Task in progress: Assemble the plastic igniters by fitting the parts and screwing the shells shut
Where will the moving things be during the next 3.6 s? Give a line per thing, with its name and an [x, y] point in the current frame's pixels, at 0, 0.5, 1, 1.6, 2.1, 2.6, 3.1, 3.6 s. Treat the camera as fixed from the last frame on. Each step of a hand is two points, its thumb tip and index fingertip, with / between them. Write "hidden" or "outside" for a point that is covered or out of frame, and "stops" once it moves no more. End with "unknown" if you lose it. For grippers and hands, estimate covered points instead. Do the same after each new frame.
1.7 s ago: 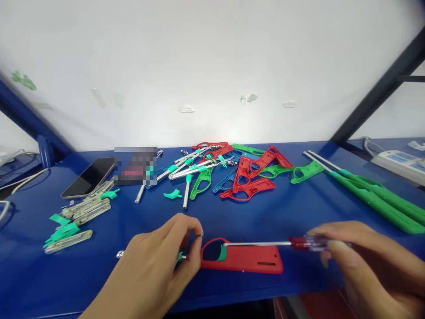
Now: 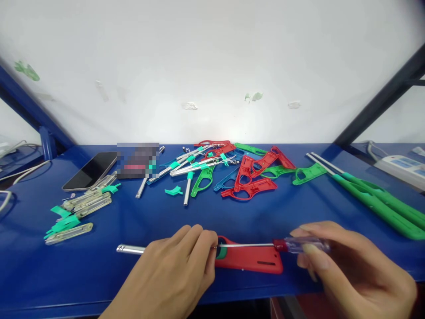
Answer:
red plastic igniter with metal nozzle: [220, 256] [226, 254] [203, 252] [202, 255] [202, 255] [198, 258] stops
screwdriver with clear purple and red handle: [279, 245] [308, 251] [355, 259] [342, 244] [328, 239] [317, 229] [305, 228] [308, 228]
left hand: [203, 246]/[213, 256] [216, 253]/[221, 262] [278, 250]/[284, 266] [267, 246]/[272, 260] [267, 247]/[274, 263] [258, 254]/[274, 251] [259, 255]/[272, 251] [261, 257]/[273, 249]

